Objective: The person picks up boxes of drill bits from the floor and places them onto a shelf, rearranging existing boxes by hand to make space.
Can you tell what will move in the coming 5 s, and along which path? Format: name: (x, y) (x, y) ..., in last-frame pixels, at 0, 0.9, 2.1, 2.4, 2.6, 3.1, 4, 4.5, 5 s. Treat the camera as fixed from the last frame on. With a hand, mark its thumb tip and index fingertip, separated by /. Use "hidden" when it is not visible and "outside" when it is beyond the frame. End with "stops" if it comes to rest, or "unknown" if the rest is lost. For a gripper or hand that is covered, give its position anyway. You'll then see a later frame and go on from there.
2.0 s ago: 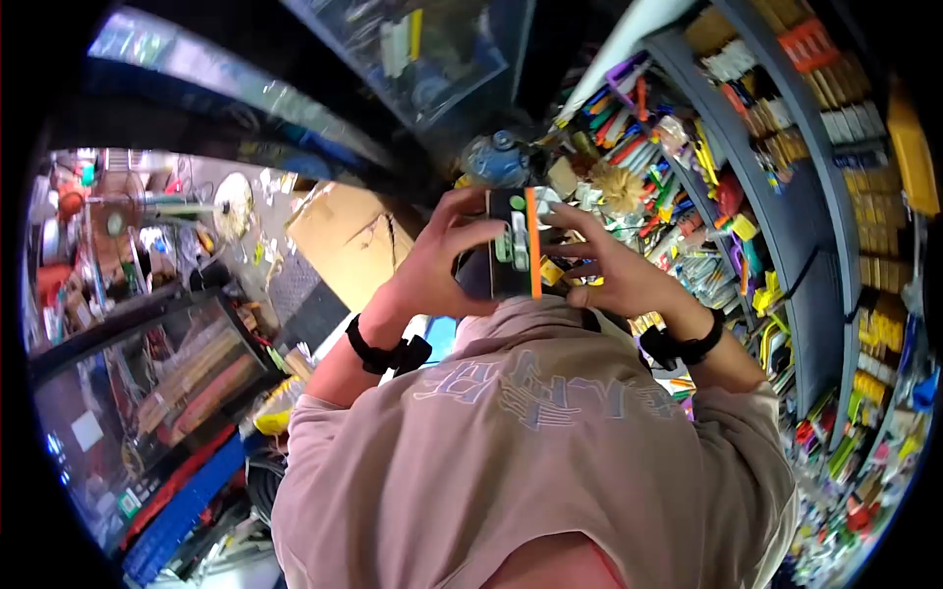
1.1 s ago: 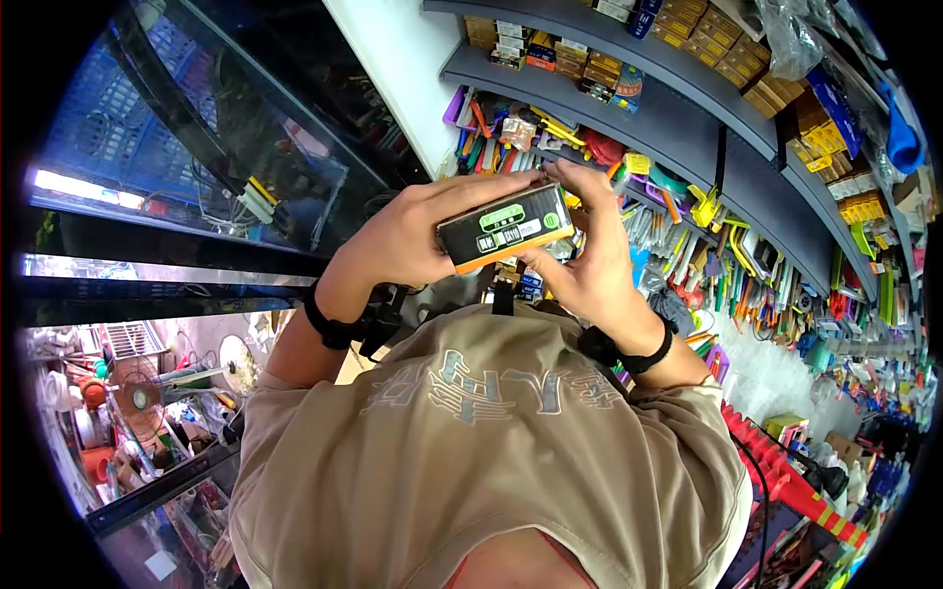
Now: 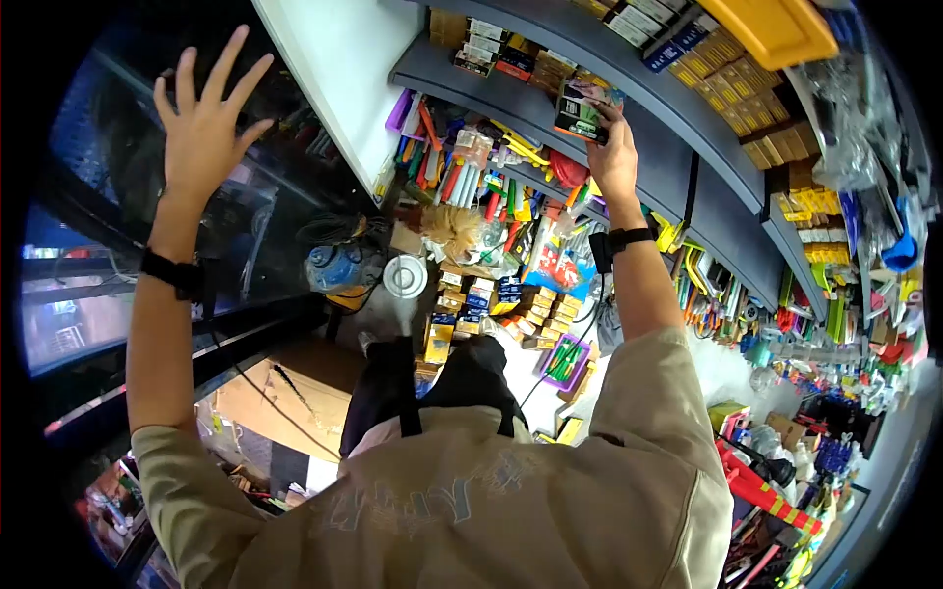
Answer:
black box with green and orange trim: (586, 107) (505, 53) (513, 47) stops
flat blue and red drill bit box: (611, 111) (611, 111) (611, 111) (611, 111) (611, 111) (611, 111) (611, 111) (612, 110) (539, 143)
left hand: (257, 107)/(271, 50) (239, 140)/(247, 71) (244, 120)/(262, 67) (254, 120)/(267, 65) (255, 120)/(268, 66) (258, 114)/(270, 60) (234, 116)/(250, 62) (242, 107)/(255, 57) (265, 110)/(253, 62)
right hand: (589, 132)/(600, 110) (514, 65)/(504, 57) (527, 52)/(520, 15) (502, 74)/(505, 46) (504, 78)/(507, 53) (507, 35)/(527, 49) (615, 121)/(634, 126) (609, 113)/(606, 112) (544, 170)/(554, 164)

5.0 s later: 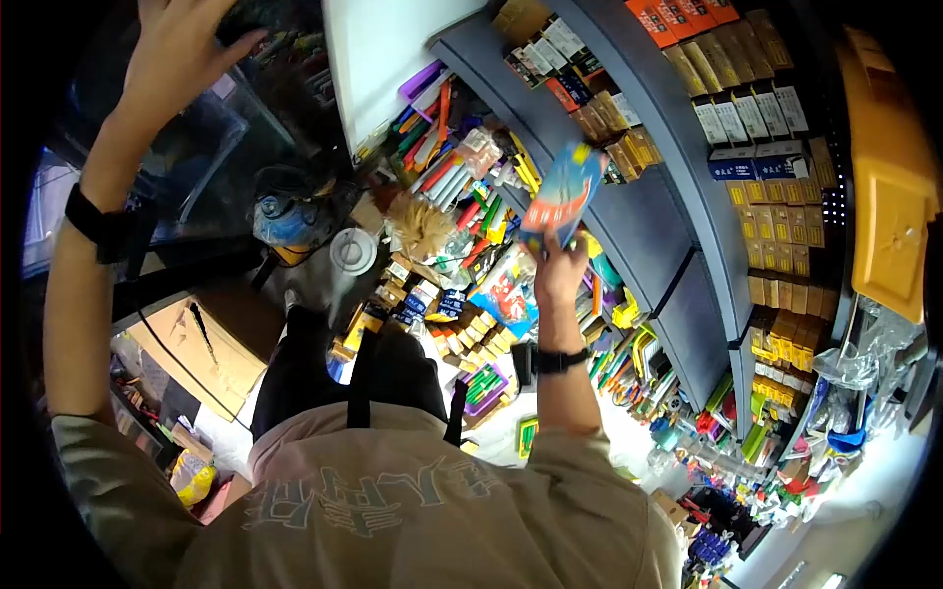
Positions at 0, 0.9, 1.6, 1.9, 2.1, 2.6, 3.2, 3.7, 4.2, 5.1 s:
flat blue and red drill bit box: (563, 196) (578, 80) (579, 82) (571, 88) (570, 90) (569, 77) (552, 77) (552, 90) (556, 98) (549, 93)
left hand: (261, 27)/outside (216, 24)/outside (251, 36)/outside (456, 108)/(469, 92) (505, 113)/(513, 93) (528, 122)/(538, 102) (525, 130)/(546, 90) (532, 116)/(529, 95) (527, 122)/(530, 98) (530, 114)/(526, 96)
right hand: (552, 224)/(564, 220) (553, 97)/(590, 97) (561, 102)/(605, 97) (559, 109)/(599, 98) (557, 109)/(595, 92) (578, 107)/(608, 90) (529, 96)/(576, 85) (599, 63)/(608, 62) (601, 55)/(614, 61) (594, 60)/(612, 61)

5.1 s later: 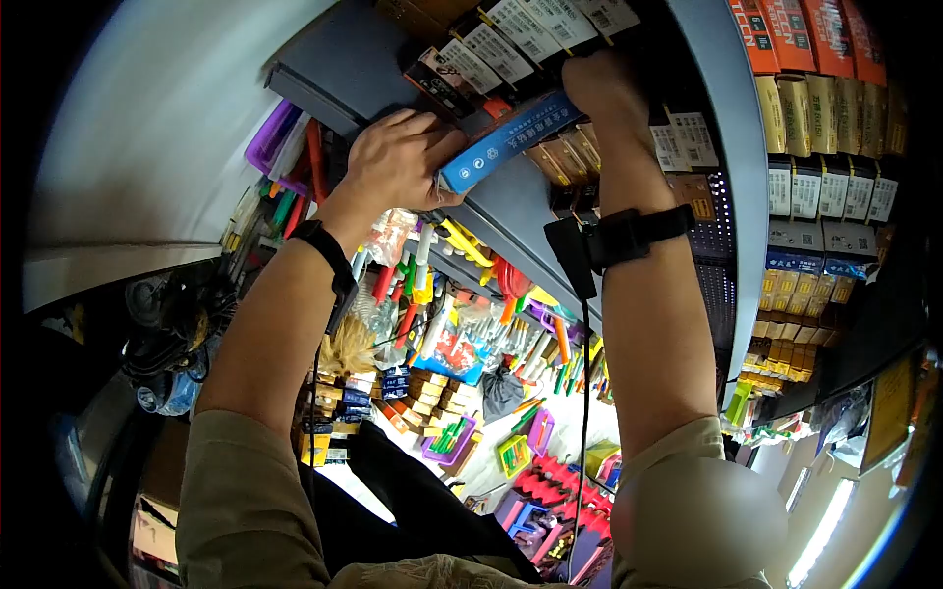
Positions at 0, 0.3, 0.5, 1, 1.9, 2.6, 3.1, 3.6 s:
black box with green and orange trim: hidden hidden (642, 75) (600, 117) (600, 100) (600, 100) (600, 100) hidden
flat blue and red drill bit box: (508, 140) (510, 137) (511, 141) (508, 120) (520, 119) (559, 83) (568, 85) hidden
right hand: (570, 58)/(592, 57) (603, 46)/(614, 50) (609, 61)/(653, 52) (568, 137)/(619, 100) (436, 183)/(527, 112) (514, 103)/(548, 91) (592, 466)/(602, 429) (673, 583)/(679, 566)

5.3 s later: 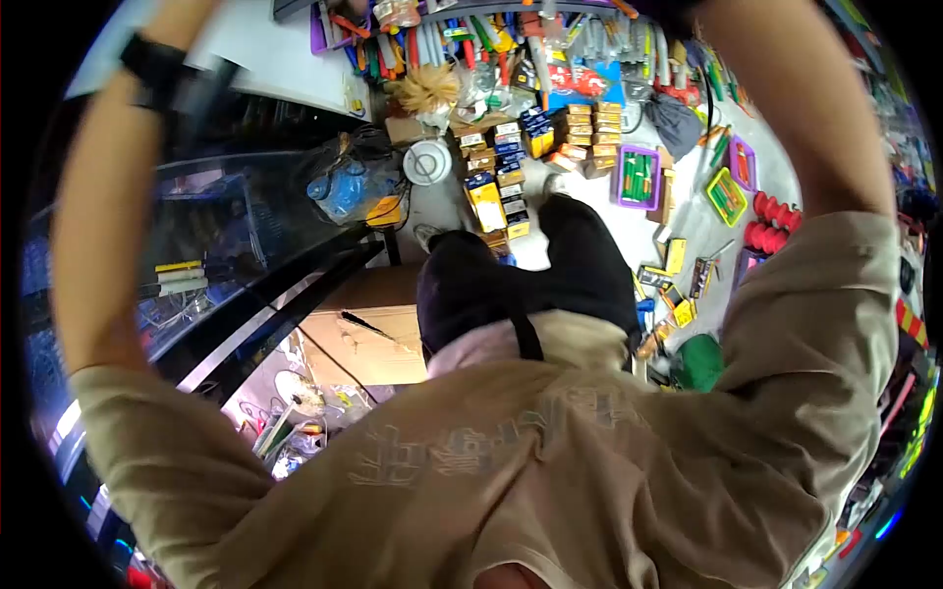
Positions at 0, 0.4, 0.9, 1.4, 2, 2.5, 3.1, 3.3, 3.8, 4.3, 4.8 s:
bunch of yellow-and-navy and brown drill bit boxes: (486, 205) (486, 205) (483, 199) (461, 215) (420, 230) (422, 228) (426, 227) (420, 231) (410, 253) (397, 291) (342, 273)
stack of brown drill bit boxes: hidden (492, 235) (492, 235) (492, 235) (482, 231) (484, 231) (485, 234) (485, 235) (485, 230) (470, 214) outside
left hand: outside/(409, 11) (471, 201)/(457, 195) (483, 199)/(468, 199) (456, 204)/(453, 201) (409, 210)/(420, 211) (406, 210)/(420, 211) (413, 209)/(423, 211) (408, 213)/(417, 215) (394, 237)/(403, 234) (368, 288)/(380, 265) (288, 275)/(317, 240)
right hand: (465, 8)/(471, 0) (494, 180)/(500, 166) (487, 203)/(495, 183) (499, 216)/(493, 207) (483, 223)/(472, 206) (487, 227)/(472, 205) (485, 225)/(475, 222) (484, 228)/(476, 225) (485, 230)/(477, 225) (478, 222)/(462, 207) outside

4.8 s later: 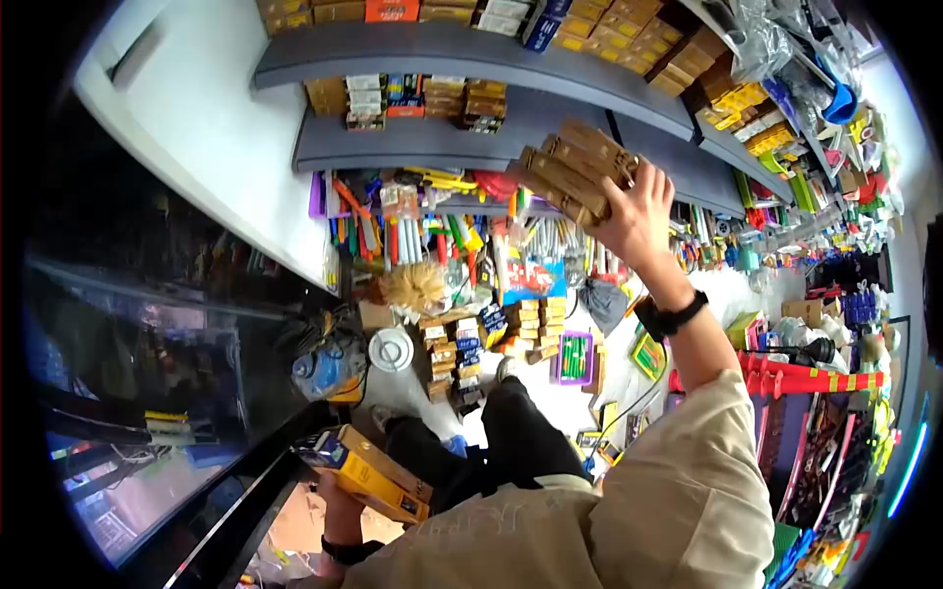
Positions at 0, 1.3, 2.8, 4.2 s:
bunch of yellow-and-navy and brown drill bit boxes: (371, 473) (419, 477) (581, 172) (550, 115)
stack of brown drill bit boxes: (575, 172) (523, 99) stops
left hand: (318, 470)/(338, 437) (409, 432)/(397, 432) (474, 232)/(473, 174) (406, 181)/(406, 147)
right hand: (593, 217)/(600, 177) (509, 126)/(539, 88) (597, 176)/(593, 165) (558, 110)/(557, 105)

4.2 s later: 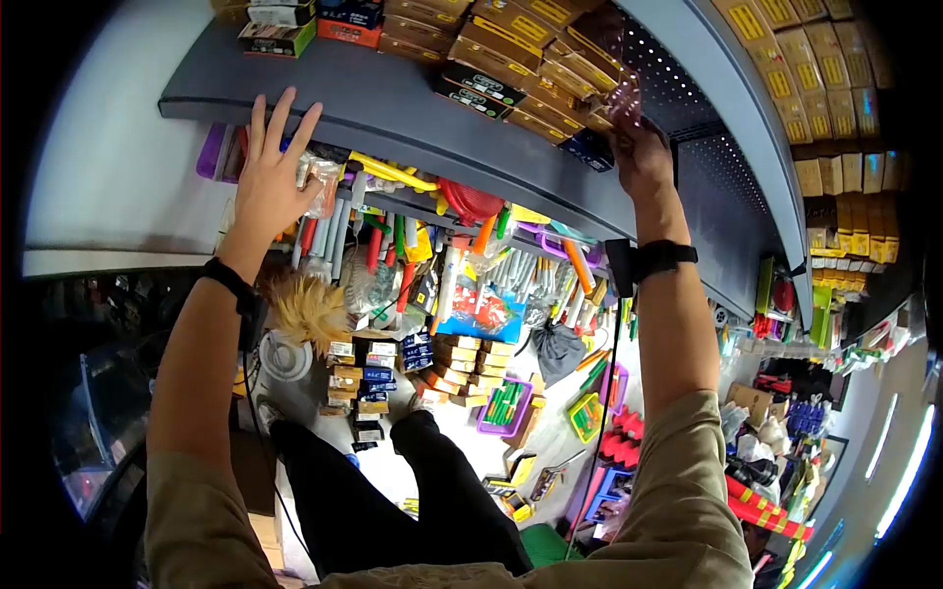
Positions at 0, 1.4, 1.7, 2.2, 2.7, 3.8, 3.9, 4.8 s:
bunch of yellow-and-navy and brown drill bit boxes: (604, 121) (597, 129) (599, 130) (599, 130) (599, 130) (599, 130) (599, 130) (588, 146)
stack of brown drill bit boxes: (572, 77) (572, 77) (585, 69) (587, 65) (654, 126) (645, 122) (644, 116) (645, 131)
right hand: (621, 118)/(622, 110) (653, 30)/(617, 37) (658, 34)/(623, 38) (643, 30)/(608, 34) (701, 122)/(669, 98) (626, 166)/(672, 132) (627, 155)/(672, 127) (557, 184)/(613, 175)

